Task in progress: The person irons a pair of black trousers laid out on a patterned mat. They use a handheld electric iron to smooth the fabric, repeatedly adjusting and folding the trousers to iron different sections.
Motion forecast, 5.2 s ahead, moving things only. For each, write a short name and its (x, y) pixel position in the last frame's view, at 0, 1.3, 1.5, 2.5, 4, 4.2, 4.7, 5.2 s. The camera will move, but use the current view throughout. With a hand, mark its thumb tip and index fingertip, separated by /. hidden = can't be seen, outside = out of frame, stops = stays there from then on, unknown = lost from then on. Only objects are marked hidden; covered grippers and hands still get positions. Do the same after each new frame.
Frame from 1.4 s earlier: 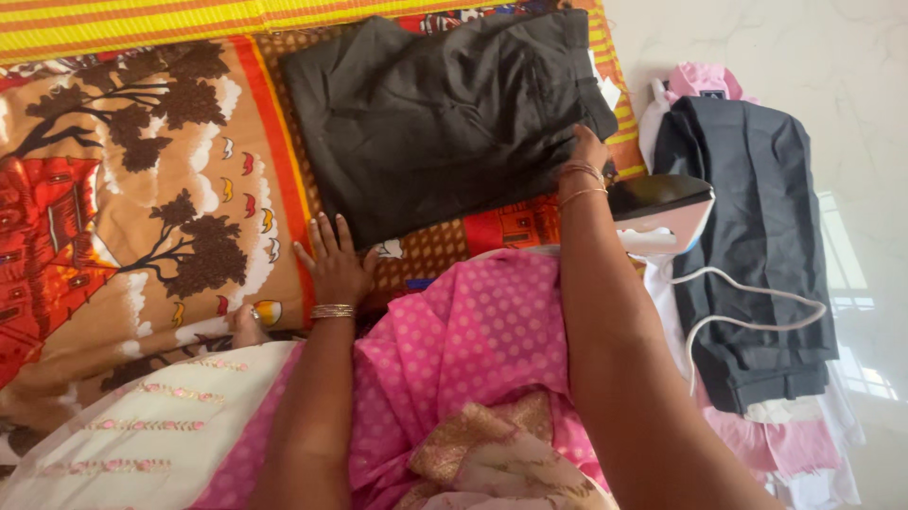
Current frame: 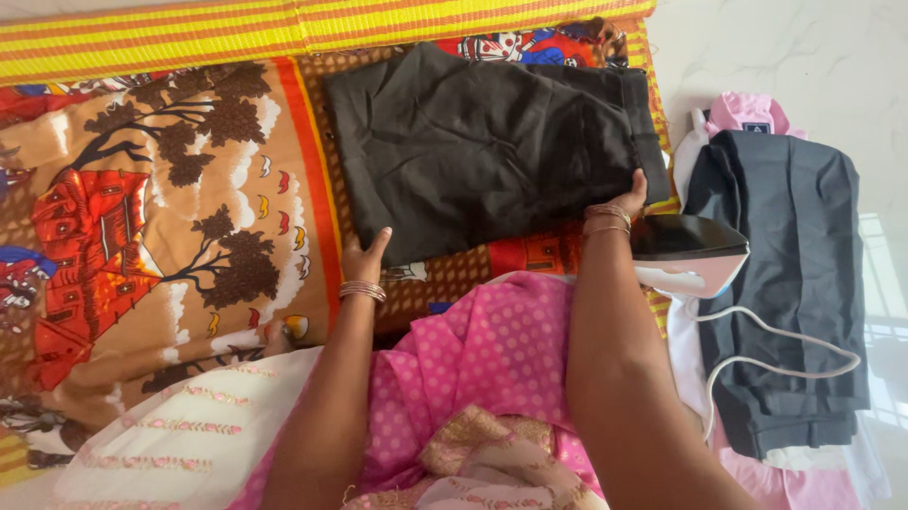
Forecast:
black trousers: (490, 149) (398, 119) (403, 178) (389, 177) (378, 163) stops
white and blue electric iron: (688, 258) (688, 258) (688, 258) (688, 258) (660, 228) (631, 204) (543, 162) (549, 135)
left hand: (387, 231)/(370, 231) (218, 235)/(212, 230) (271, 273)/(250, 264) (376, 304)/(370, 269) (314, 319)/(302, 287) (324, 321)/(316, 288) (316, 307)/(315, 278) (319, 308)/(319, 285)
right hand: (638, 168)/(619, 157) (564, 155)/(564, 149) (533, 189)/(527, 198) (486, 225)/(471, 214) (668, 238)/(683, 232) (638, 204)/(667, 202) (545, 177)/(577, 116) (568, 142)/(580, 88)

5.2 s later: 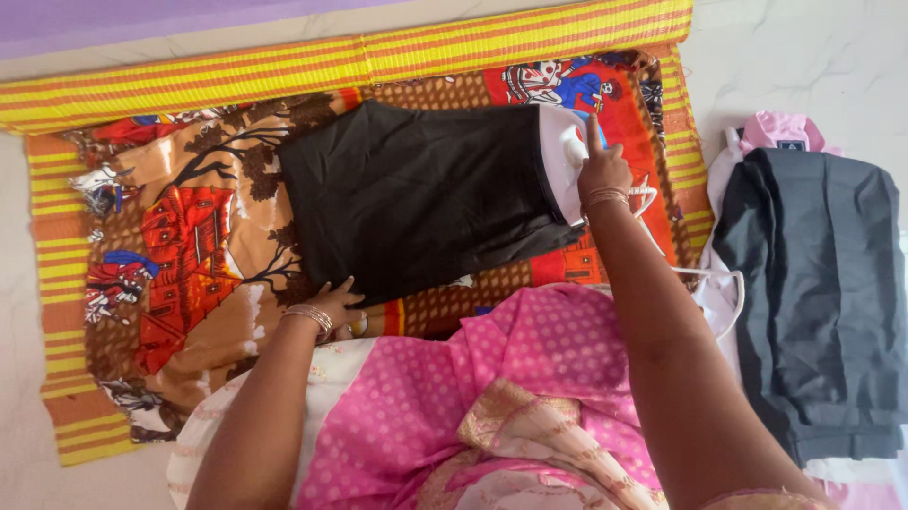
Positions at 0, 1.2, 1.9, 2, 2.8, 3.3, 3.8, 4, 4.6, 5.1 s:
white and blue electric iron: (567, 160) (491, 193) (437, 189) (412, 235) (350, 216) (339, 233) (326, 160) (336, 221) (341, 177) (431, 174)
left hand: (363, 318)/(363, 299) (360, 311)/(359, 293) (355, 312)/(348, 314) (354, 304)/(343, 312) (357, 291)/(345, 290) (351, 287)/(342, 302) (352, 287)/(344, 298) (354, 286)/(345, 294) (356, 287)/(344, 285) (357, 288)/(344, 283)
right hand: (585, 166)/(593, 120) (517, 193)/(483, 157) (465, 192)/(426, 162) (438, 216)/(396, 209) (381, 204)/(332, 188) (355, 235)/(318, 208) (336, 170)/(307, 132) (351, 226)/(315, 196) (362, 179)/(327, 144) (437, 183)/(424, 138)

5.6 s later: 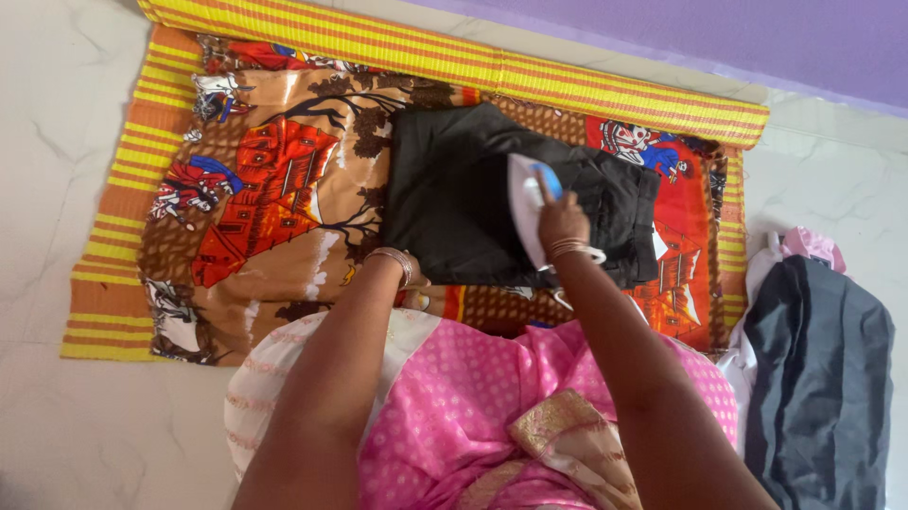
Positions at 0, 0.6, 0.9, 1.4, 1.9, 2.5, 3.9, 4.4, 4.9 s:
white and blue electric iron: (533, 203) (495, 213) (534, 173) (458, 194) (462, 230) (591, 243) (751, 250) (748, 247) (810, 381)
left hand: (427, 285)/(409, 275) (427, 281)/(409, 271) (428, 284)/(412, 274) (428, 283)/(410, 287) (427, 282)/(409, 274) (426, 284)/(404, 265) (420, 290)/(402, 293) (419, 291)/(402, 291) (416, 286)/(398, 283)
right hand: (550, 214)/(539, 173) (515, 223)/(487, 190) (541, 179)/(543, 134) (477, 199)/(453, 164) (488, 233)/(461, 200) (603, 254)/(602, 215) (726, 266)/(746, 267) (729, 260)/(747, 264) (835, 388)/(867, 400)

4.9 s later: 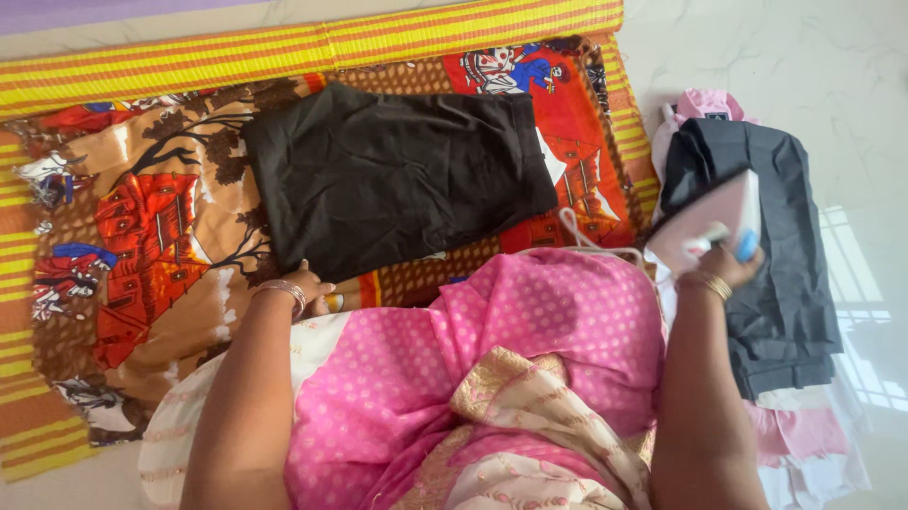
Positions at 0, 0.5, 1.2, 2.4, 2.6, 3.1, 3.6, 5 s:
black trousers: (397, 173) (397, 173) (397, 173) (397, 173) (397, 173) (390, 190) (376, 177) (317, 204)
white and blue electric iron: (708, 229) (668, 205) (616, 173) stops
left hand: (330, 286)/(317, 290) (336, 292)/(314, 286) (335, 305)/(316, 303) (344, 298)/(325, 299) (345, 297)/(326, 293) (364, 271)/(347, 259) (459, 190)/(435, 154) (157, 226)/(185, 244)
right hand: (728, 227)/(757, 227) (884, 395)/(902, 398) (620, 187)/(639, 166) (609, 204)/(636, 197) (531, 191)/(564, 191) (516, 186)/(517, 197) (467, 184)/(480, 156) (466, 225)/(465, 210)

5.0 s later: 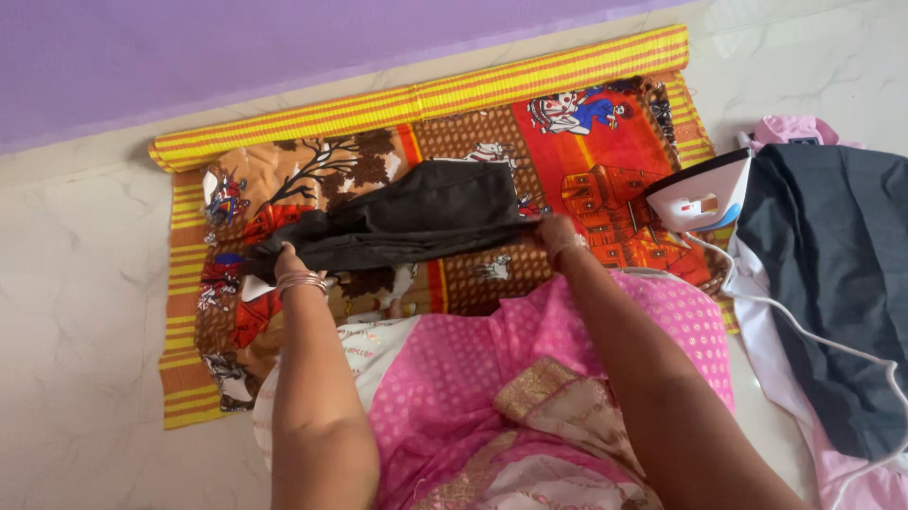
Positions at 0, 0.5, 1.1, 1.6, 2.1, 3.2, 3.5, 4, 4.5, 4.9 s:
black trousers: (404, 224) (420, 133) (461, 196) stops
white and blue electric iron: (702, 194) (702, 194) (702, 194) (713, 194) (699, 187) (560, 155) (556, 168) (509, 223) (500, 144) (469, 231)
left hand: (280, 234)/(298, 251) (299, 199)/(321, 204) (393, 251)/(358, 238) (434, 283)/(411, 258) (405, 295)/(397, 274) (412, 286)/(407, 270) (410, 286)/(405, 273) (411, 276)/(403, 269) (411, 272)/(400, 276) (406, 267)/(393, 268)
right hand: (540, 251)/(540, 237) (609, 162)/(599, 148) (585, 229)/(579, 216) (684, 212)/(705, 197) (689, 211)/(714, 201) (563, 162)/(570, 122) (564, 172)/(570, 130) (525, 232)/(516, 194) (511, 155)/(512, 112) (491, 234)/(470, 205)

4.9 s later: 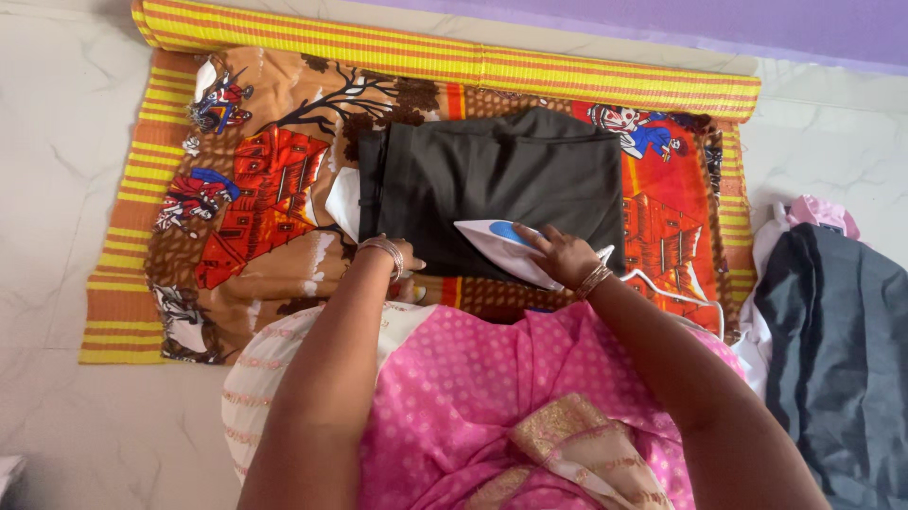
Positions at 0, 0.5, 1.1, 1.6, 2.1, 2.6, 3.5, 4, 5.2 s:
white and blue electric iron: (511, 248) (519, 175) (571, 230) (621, 181) (558, 258) (525, 164) (478, 201) (455, 169) (516, 162)
right hand: (529, 256)/(517, 221) (534, 178)/(536, 136) (592, 233)/(593, 196) (636, 188)/(655, 148) (576, 265)/(567, 227) (536, 169)/(539, 127) (493, 201)/(481, 164) (469, 173)/(462, 130) (519, 168)/(529, 125)

